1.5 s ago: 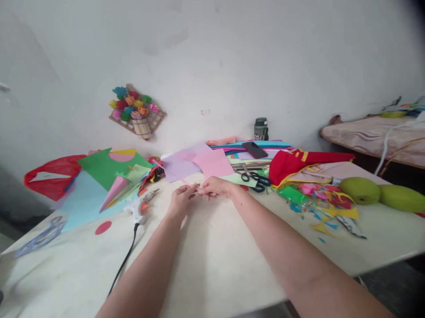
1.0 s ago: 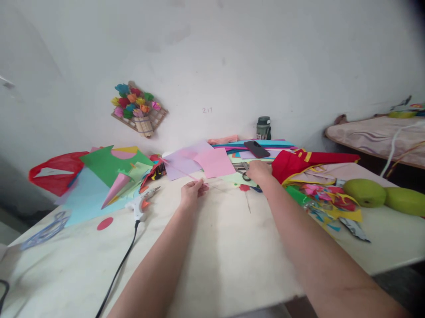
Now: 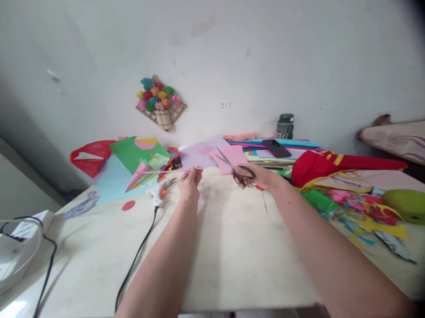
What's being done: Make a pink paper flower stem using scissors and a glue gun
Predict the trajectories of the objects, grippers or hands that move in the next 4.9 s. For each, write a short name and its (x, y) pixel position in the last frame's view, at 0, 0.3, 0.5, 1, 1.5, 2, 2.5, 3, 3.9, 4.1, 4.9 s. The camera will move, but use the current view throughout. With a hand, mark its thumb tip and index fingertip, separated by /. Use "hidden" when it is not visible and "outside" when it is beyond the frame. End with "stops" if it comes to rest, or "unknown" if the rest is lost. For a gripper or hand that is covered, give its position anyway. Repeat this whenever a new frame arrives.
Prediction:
thin pink paper strip: (189, 171) (197, 169) (206, 170) (209, 171) (210, 172) (212, 171) (218, 167) (224, 165) (220, 191) (216, 193) (221, 207)
black-handled scissors: (235, 170) (224, 180) (221, 178) (222, 178) (222, 178) (222, 180) (235, 168) (270, 169) (274, 174) stops
left hand: (196, 167)/(195, 170) (200, 168)/(198, 168) (206, 169)/(204, 170) (209, 171)/(208, 171) (210, 171)/(210, 171) (211, 172)/(210, 173) (214, 173)/(214, 174) (220, 181)/(221, 184) (226, 183)/(225, 190) (226, 184)/(223, 190) (231, 184)/(229, 190)
right hand: (234, 170)/(232, 177) (223, 180)/(223, 187) (220, 178)/(219, 185) (219, 179)/(220, 185) (216, 178)/(220, 184) (212, 181)/(219, 187) (228, 173)/(233, 170) (269, 171)/(274, 169) (226, 174)/(228, 178) (227, 170)/(228, 175) (229, 172)/(229, 175)

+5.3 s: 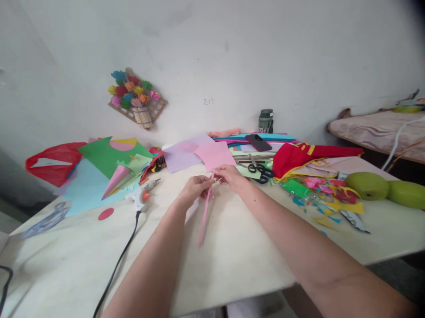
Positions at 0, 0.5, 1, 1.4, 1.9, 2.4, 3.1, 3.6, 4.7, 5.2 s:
thin pink paper strip: (205, 211) (201, 217) (199, 218) (195, 208) (199, 202) (197, 196) (197, 192) (194, 186) (189, 192) (190, 192)
black-handled scissors: (256, 168) (256, 168) (256, 168) (256, 168) (256, 168) (255, 163) (254, 157) (218, 164) (212, 174) (212, 175)
left hand: (215, 181)/(215, 185) (213, 180)/(213, 185) (219, 185)/(214, 184) (215, 176)/(213, 185) (215, 176)/(218, 182) (212, 175)/(213, 176) (211, 177)/(211, 178) (205, 175)/(206, 175) stops
right hand: (212, 170)/(213, 173) (212, 174)/(212, 177) (213, 173)/(217, 176) (217, 165)/(212, 172) (213, 169)/(210, 172) (241, 161)/(241, 161) (254, 163)/(256, 156) (217, 167)/(216, 168) (214, 176)/(212, 180) (214, 177)/(218, 183)

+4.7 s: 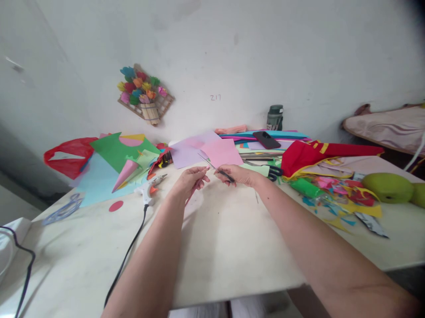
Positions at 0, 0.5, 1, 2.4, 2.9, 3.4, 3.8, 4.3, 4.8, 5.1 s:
thin pink paper strip: (195, 187) (196, 187) (196, 187) (196, 189) (199, 189) (201, 193) (202, 195) (201, 194) (203, 195) (203, 201)
black-handled scissors: (218, 170) (219, 171) (221, 174) hidden (265, 166) stops
left hand: (209, 171)/(211, 170) (209, 173)/(211, 170) (209, 174)/(212, 173) (210, 177)/(212, 173) (214, 172)/(215, 174) (217, 176)/(218, 177) (219, 175)/(218, 177) (218, 172)/(217, 175) (223, 170)/(219, 176) (223, 172)/(219, 178)

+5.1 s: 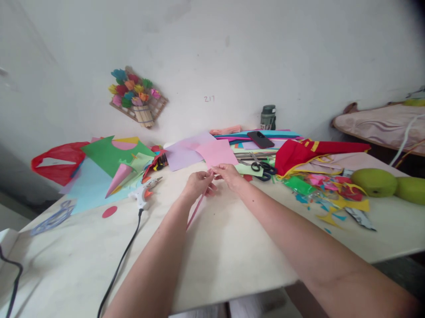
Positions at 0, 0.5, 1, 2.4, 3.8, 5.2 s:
thin pink paper strip: (199, 203) (198, 204) (206, 181) (199, 205) (189, 187) (195, 195)
pink paper sheet: (216, 153) (216, 153) (216, 153) (216, 153) (214, 153) (213, 144)
left hand: (217, 173)/(215, 179) (216, 173)/(215, 180) (212, 174)/(212, 179) (215, 176)/(215, 180) (195, 167)/(195, 171) (200, 174)/(202, 180)
right hand: (212, 167)/(211, 171) (210, 171)/(212, 174) (214, 164)/(211, 170) (213, 173)/(211, 175) (224, 161)/(222, 162) (227, 156)/(224, 155)

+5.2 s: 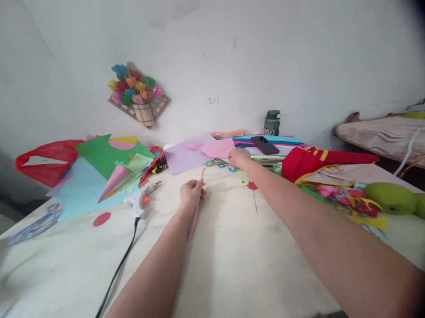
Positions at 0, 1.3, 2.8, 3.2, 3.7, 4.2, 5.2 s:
thin pink paper strip: (198, 203) (199, 206) (199, 214) (203, 215) (200, 225) (188, 219) (118, 232)
pale yellow paper flower: hidden (219, 172) (211, 172) (211, 172) (205, 177) (201, 182) (194, 188)
left hand: (204, 181)/(205, 186) (210, 183)/(210, 186) (212, 185)/(212, 188) (212, 185)/(212, 189) (210, 183)/(210, 185) (195, 182)/(194, 184) (125, 189)/(125, 189)
right hand: (231, 161)/(228, 159) (220, 173)/(220, 174) (214, 174)/(213, 176) (213, 175)/(212, 177) (208, 181)/(207, 183) unknown

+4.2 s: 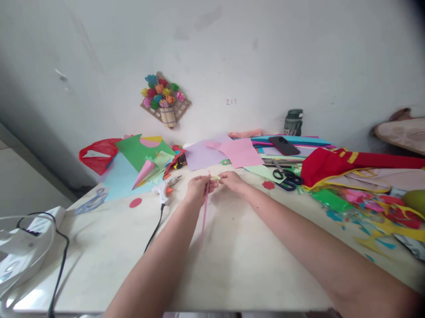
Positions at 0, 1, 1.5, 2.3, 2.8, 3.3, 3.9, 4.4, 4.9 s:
thin pink paper strip: (205, 208) (150, 212) (151, 208) (192, 210) stops
pale yellow paper flower: (217, 178) (211, 184) stops
white hot glue gun: (164, 189) (159, 191) (187, 182) (233, 169) (229, 172) stops
left hand: (212, 176)/(212, 178) (155, 178)/(156, 178) (152, 169)/(153, 169) (205, 186)/(204, 188) (206, 189)/(207, 191) (206, 189)/(207, 191) (206, 190)/(207, 192) (207, 190)/(208, 192) (209, 189)/(209, 189)

